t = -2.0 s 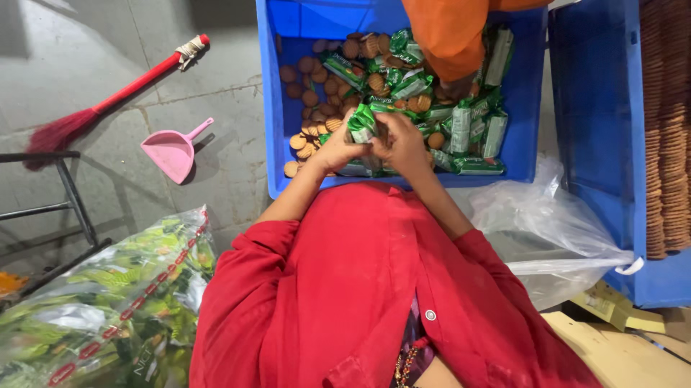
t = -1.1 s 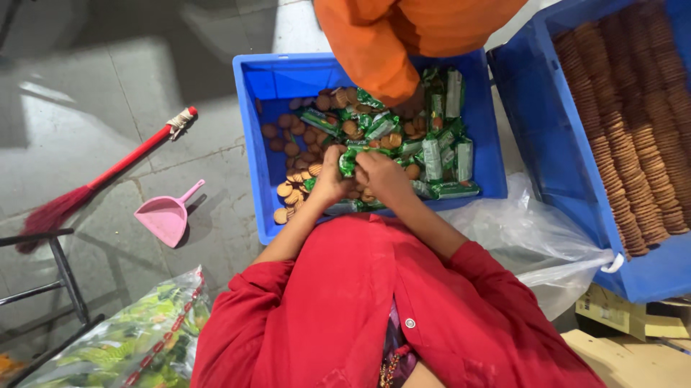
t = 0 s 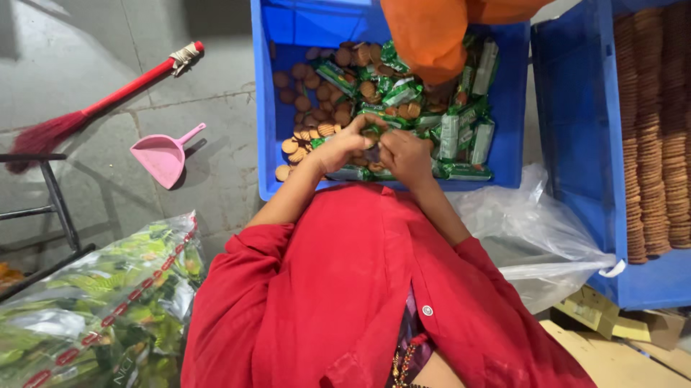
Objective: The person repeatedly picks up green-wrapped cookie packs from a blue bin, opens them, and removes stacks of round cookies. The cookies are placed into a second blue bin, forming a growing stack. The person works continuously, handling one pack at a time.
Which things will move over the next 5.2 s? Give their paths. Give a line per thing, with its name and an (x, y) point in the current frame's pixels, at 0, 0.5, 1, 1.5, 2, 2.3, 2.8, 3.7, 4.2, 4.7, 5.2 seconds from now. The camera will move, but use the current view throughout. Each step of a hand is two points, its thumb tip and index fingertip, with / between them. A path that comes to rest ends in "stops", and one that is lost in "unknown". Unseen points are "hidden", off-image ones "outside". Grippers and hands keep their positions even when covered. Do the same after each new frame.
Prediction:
green cookie pack wrapper: (373, 138) (376, 150) (374, 137) (382, 126) (374, 127) (360, 129) (362, 112) (364, 129) (379, 125) (375, 110) (382, 110)
left hand: (366, 146)/(376, 129) (361, 139)/(375, 131) (371, 134)/(369, 130) (352, 122)/(354, 121) (364, 139)/(362, 138) (346, 120)/(364, 134) (342, 102)/(369, 114) (347, 100)/(364, 124) (335, 99)/(356, 108) (337, 94)/(364, 104) (350, 94)/(375, 107)
right hand: (381, 147)/(385, 146) (384, 135)/(384, 130) (377, 140)/(384, 128) (430, 118)/(428, 119) (381, 126)/(389, 127) (364, 156)/(361, 152) (390, 110)/(392, 112) (379, 118)/(376, 122) (394, 127)/(414, 99) (360, 164)/(366, 110) (363, 167)/(376, 111)

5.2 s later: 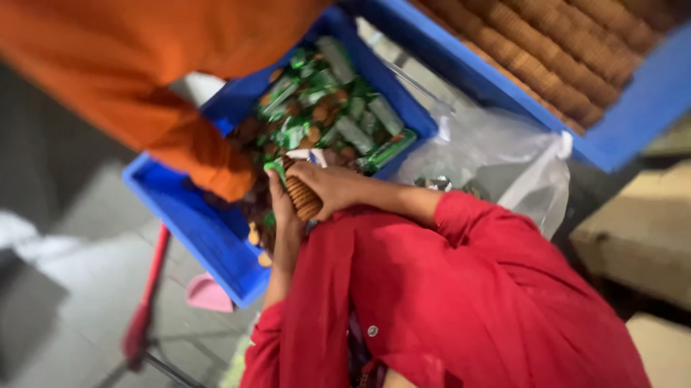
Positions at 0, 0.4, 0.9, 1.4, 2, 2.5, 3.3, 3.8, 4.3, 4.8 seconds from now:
green cookie pack wrapper: (297, 164) (304, 194) (307, 223) (334, 212) (338, 217) (338, 209) (342, 137) (328, 155) (336, 149) (341, 157)
stack of round cookies: (302, 194) (349, 146) outside outside outside outside hidden hidden hidden hidden
small stack of round cookies: hidden hidden hidden hidden hidden hidden (317, 146) (304, 166) (310, 163) (308, 170)
left hand: (268, 172)/(296, 162) (277, 175)/(294, 166) (316, 191)/(295, 195) (351, 170)/(327, 177) (355, 169)/(334, 173) (357, 165)/(334, 167) (304, 153)/(316, 143) (294, 169)/(299, 159) (297, 159)/(312, 155) (286, 162)/(309, 156)
right hand: (315, 219)/(289, 172) (362, 178)/(336, 122) outside outside outside outside outside (312, 173)/(310, 161) (313, 152)/(316, 155) (312, 180)/(305, 170)

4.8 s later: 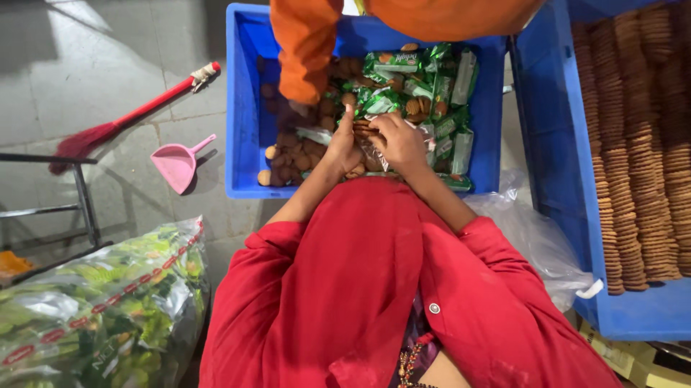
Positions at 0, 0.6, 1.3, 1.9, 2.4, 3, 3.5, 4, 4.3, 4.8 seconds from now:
green cookie pack wrapper: (378, 145) (286, 147) stops
small stack of round cookies: (365, 128) (546, 70) (681, 71) hidden hidden hidden hidden hidden hidden hidden
green cookie pack wrapper: hidden hidden hidden hidden hidden hidden (383, 173) (410, 138) stops
left hand: (347, 106)/(370, 118) (347, 170)/(329, 146) (345, 168)/(338, 159) (360, 170)/(344, 159) (338, 188)/(331, 185) (339, 194)/(339, 182) (372, 179)/(386, 164) (414, 163)/(414, 117) (420, 152)/(416, 121) (423, 150)/(423, 129)
right hand: (368, 139)/(372, 124) (555, 84)/(565, 62) outside/(690, 53) outside (575, 106)/(567, 104) (429, 194)/(435, 178) (424, 183)/(426, 173) (423, 149)/(426, 131) (434, 139)/(437, 133) (427, 144)/(430, 142)

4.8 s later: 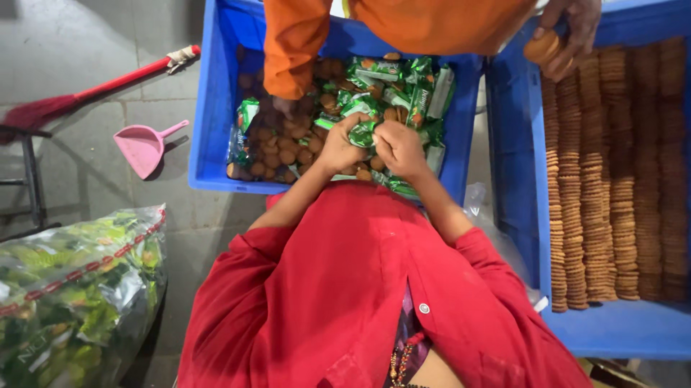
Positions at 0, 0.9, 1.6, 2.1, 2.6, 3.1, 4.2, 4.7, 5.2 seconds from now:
green cookie pack wrapper: (363, 129) (376, 131) (359, 105) (374, 126) (371, 138) (345, 152) (324, 162) (298, 174) (298, 174)
stack of round cookies: hidden hidden (360, 93) (355, 122) (358, 133) (360, 148) (404, 136) (387, 138) (382, 155)
left hand: (372, 146)/(373, 125) (376, 103)/(382, 103) (368, 102)/(353, 90) (339, 96)/(363, 101) (353, 108)/(365, 108) (358, 119)/(370, 117) (331, 153)/(324, 127) (378, 114)/(398, 123) (374, 105)/(397, 127)
right hand: (375, 139)/(377, 138) (409, 111)/(403, 116) (368, 128)/(372, 124) (394, 117)/(388, 118) (353, 167)/(375, 92) (357, 175)/(369, 115) (421, 156)/(403, 113) (369, 168)/(410, 111) (382, 190)/(387, 123)

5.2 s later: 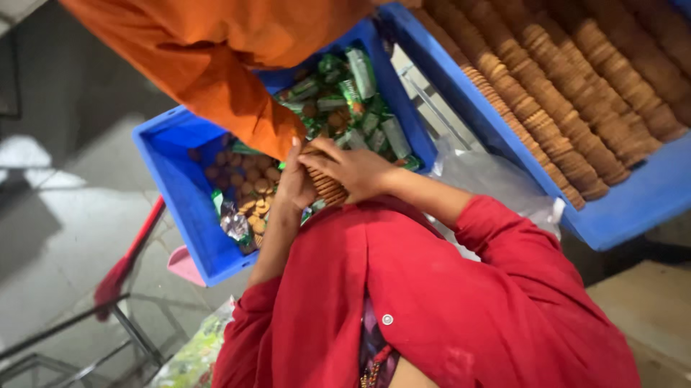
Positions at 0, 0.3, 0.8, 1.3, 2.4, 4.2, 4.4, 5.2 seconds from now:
stack of round cookies: (324, 178) (332, 170) (526, 42) outside outside hidden hidden hidden
left hand: (290, 141)/(326, 142) (300, 127)/(333, 132) (334, 169)/(333, 166) (372, 188)/(369, 187) (384, 187)/(384, 190) (375, 186)/(372, 190) (367, 197)/(363, 201) (328, 196)/(328, 190)
right hand: (343, 207)/(303, 154) (351, 200)/(314, 136) (526, 81)/outside outside outside outside outside (419, 201)/(417, 193)

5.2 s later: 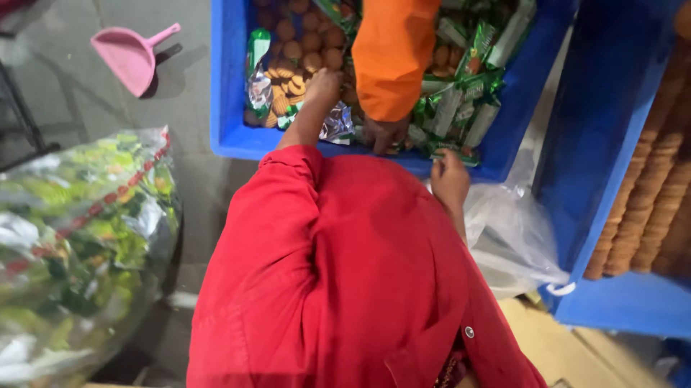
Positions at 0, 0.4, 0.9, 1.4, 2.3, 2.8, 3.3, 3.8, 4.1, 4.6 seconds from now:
green cookie pack wrapper: hidden hidden (347, 93) (376, 96) (400, 88) (394, 90) (401, 98) (398, 111) (403, 117) (408, 105)
left hand: (336, 87)/(339, 80) (342, 106)/(346, 91) (344, 108)/(336, 81) (360, 107)/(375, 80) (399, 106)/(402, 71) (392, 114)/(401, 88) (390, 99)/(404, 88) (387, 99)/(397, 93) (385, 104)/(397, 95) (399, 97)/(393, 94)
right hand: (439, 159)/(442, 150) (456, 162)/(457, 160) (457, 152)/(459, 149) (384, 118)/(402, 80) (406, 106)/(418, 106) (405, 114)/(410, 112) (419, 100)/(420, 94) (413, 103)/(415, 98) (417, 97)/(419, 95) (407, 109)/(415, 96)

